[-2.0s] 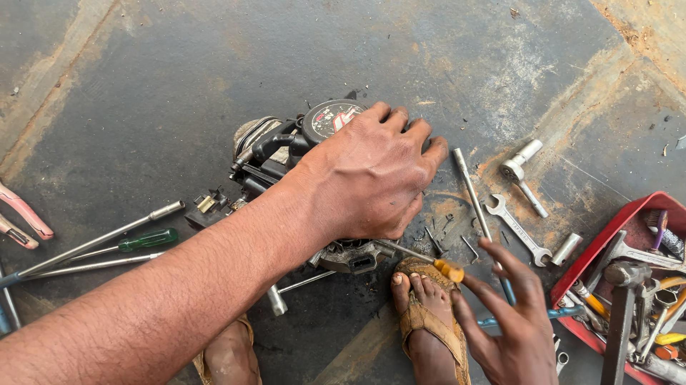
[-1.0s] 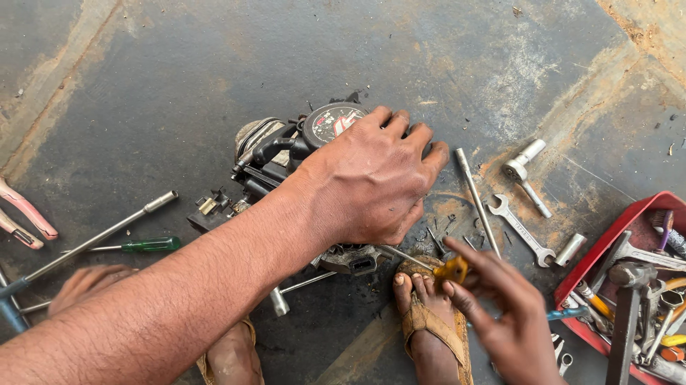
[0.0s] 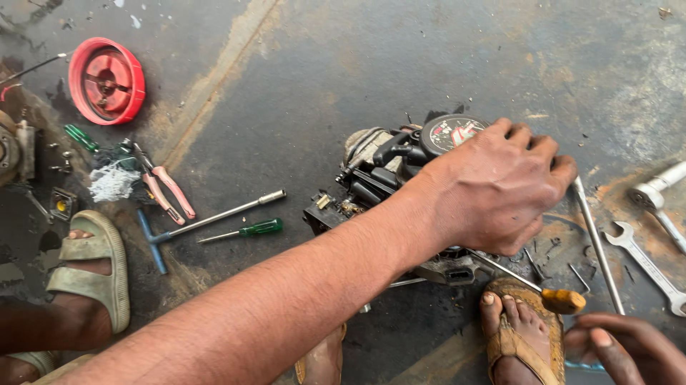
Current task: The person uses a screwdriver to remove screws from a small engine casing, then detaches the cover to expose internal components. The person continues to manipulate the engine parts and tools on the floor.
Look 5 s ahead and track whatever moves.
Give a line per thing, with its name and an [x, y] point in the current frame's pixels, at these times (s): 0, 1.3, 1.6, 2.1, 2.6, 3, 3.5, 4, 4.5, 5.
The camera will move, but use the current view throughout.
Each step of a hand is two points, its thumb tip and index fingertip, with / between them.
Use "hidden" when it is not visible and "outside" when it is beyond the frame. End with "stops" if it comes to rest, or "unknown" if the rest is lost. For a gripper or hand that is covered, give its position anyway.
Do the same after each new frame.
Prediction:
left hand: [530, 210]/[541, 171] [521, 223]/[533, 175] stops
right hand: [584, 331]/[576, 310] [579, 325]/[584, 303] [555, 327]/[540, 328] [548, 334]/[541, 321] [555, 333]/[540, 319] [559, 333]/[561, 291] [579, 327]/[576, 309] [576, 300]/[558, 278] [574, 327]/[576, 300] [578, 329]/[588, 303]

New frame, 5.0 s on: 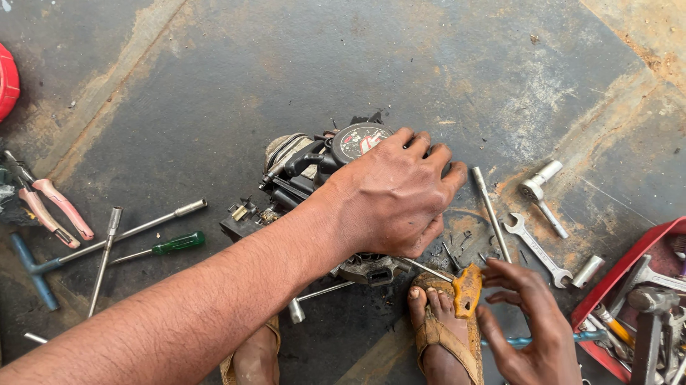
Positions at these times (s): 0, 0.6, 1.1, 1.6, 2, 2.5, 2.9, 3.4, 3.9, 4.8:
left hand: [432, 217]/[441, 173] [433, 215]/[445, 170] [436, 213]/[447, 169] [434, 216]/[447, 169] [431, 215]/[443, 169] [433, 213]/[449, 165] [431, 217]/[452, 163] [432, 217]/[454, 163] [434, 215]/[450, 165] [435, 213]/[447, 166]
right hand: [487, 311]/[494, 287] [474, 301]/[470, 298] [479, 293]/[466, 306] [481, 294]/[479, 288] [477, 288]/[459, 300] [480, 294]/[474, 297] [482, 286]/[474, 298] [471, 309]/[485, 290] [475, 321]/[491, 293] [464, 308]/[468, 275]

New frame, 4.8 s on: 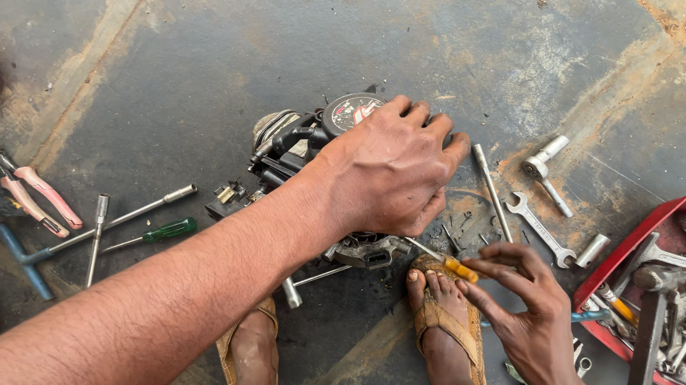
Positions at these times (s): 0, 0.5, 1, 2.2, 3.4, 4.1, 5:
yellow T-handle screwdriver: [449, 263] [461, 269] [456, 261] [452, 268] [450, 269] [451, 268] [464, 258]
left hand: [433, 193]/[446, 142] [434, 189]/[439, 146] [435, 192]/[442, 146] [433, 192]/[440, 147] [432, 193]/[448, 143] [433, 193]/[441, 146] [446, 167]/[452, 129]
right hand: [463, 291]/[468, 257] [477, 286]/[482, 260] [474, 276]/[479, 255] [471, 298]/[461, 272] [473, 276]/[464, 241] [473, 269]/[460, 233] [462, 262]/[458, 248]

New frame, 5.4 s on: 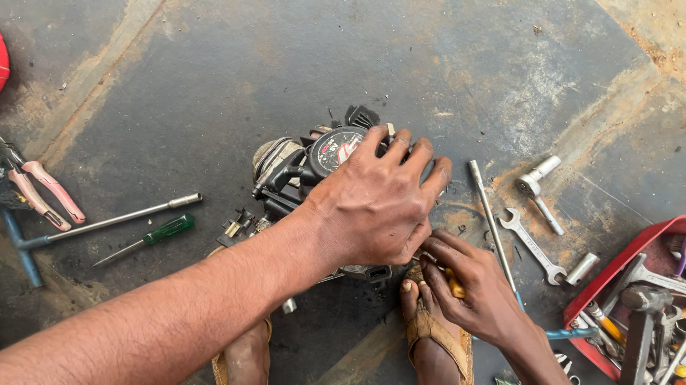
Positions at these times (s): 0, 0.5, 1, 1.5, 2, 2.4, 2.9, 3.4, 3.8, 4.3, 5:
yellow T-handle screwdriver: [450, 279] [437, 307] [427, 279] [438, 296] [440, 292] [442, 286] [432, 282] [409, 311] [410, 319] [405, 309] [389, 295]
small engine: [327, 203] [325, 204] [325, 224] [316, 234] [316, 232] [314, 234] [316, 228] [333, 237] [344, 235] stops
left hand: [424, 216]/[439, 156] [389, 284]/[429, 174] [408, 261]/[406, 197] [402, 290]/[406, 211] [405, 294]/[404, 206] [413, 300]/[402, 206] [405, 288]/[398, 202] [371, 295]/[384, 226] stops
right hand: [426, 269]/[415, 252] [419, 293]/[410, 271] [428, 260]/[421, 254] [434, 271]/[425, 265] [441, 266]/[432, 264] [439, 266]/[426, 266] [426, 267]/[413, 270] [399, 305]/[399, 293] [400, 308]/[401, 299] [391, 300]/[395, 297] [394, 300]/[393, 280]

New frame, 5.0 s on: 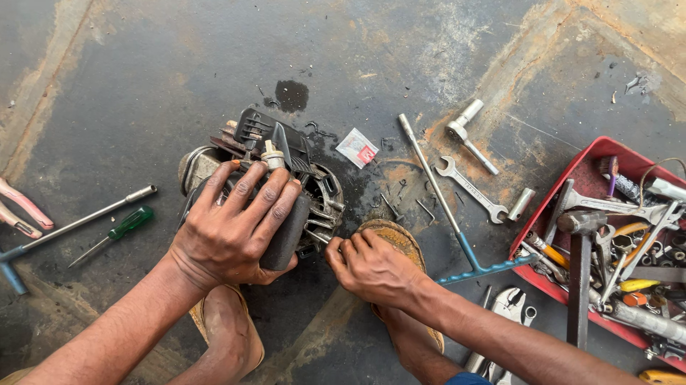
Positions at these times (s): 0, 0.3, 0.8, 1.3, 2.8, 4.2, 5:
yellow T-handle screwdriver: [339, 252] [343, 254] [352, 264] [354, 260] [363, 233] [364, 223] [369, 224]
right hand: [344, 257]/[341, 239] [343, 256]/[341, 241] [340, 241]/[346, 248] [338, 243]/[344, 246] [348, 222]/[357, 227] [348, 207]/[353, 214] [349, 201]/[359, 219]

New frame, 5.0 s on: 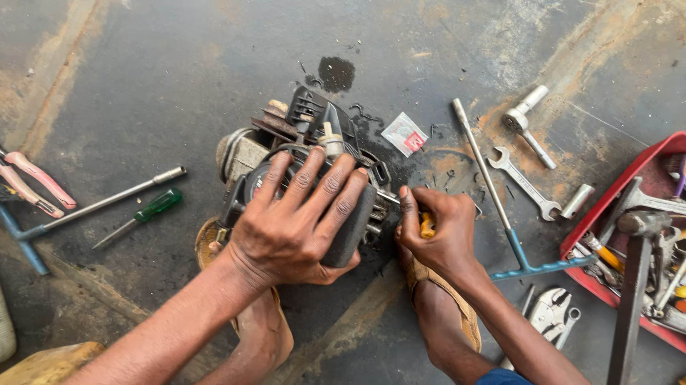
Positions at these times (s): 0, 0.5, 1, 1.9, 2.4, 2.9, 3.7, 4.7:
yellow T-handle screwdriver: [422, 218] [422, 230] [401, 234] [392, 241] [388, 241] [392, 244] [380, 242] [398, 233]
small engine: [303, 178] [315, 176] [325, 177] [309, 182] [314, 179] [316, 178] [320, 176] [311, 178]
left hand: [354, 243]/[360, 171] [346, 241]/[350, 175] [337, 239]/[332, 183] [325, 259]/[321, 200] [337, 253]/[326, 195] [335, 245]/[329, 192] [336, 240]/[329, 188] [309, 290]/[343, 190]
right hand: [402, 192]/[409, 212] [408, 210]/[422, 222] [386, 221]/[400, 225] [377, 229]/[384, 225] [372, 228]/[380, 228] [376, 234]/[381, 229] [374, 242]/[379, 231] [379, 216]/[380, 215]

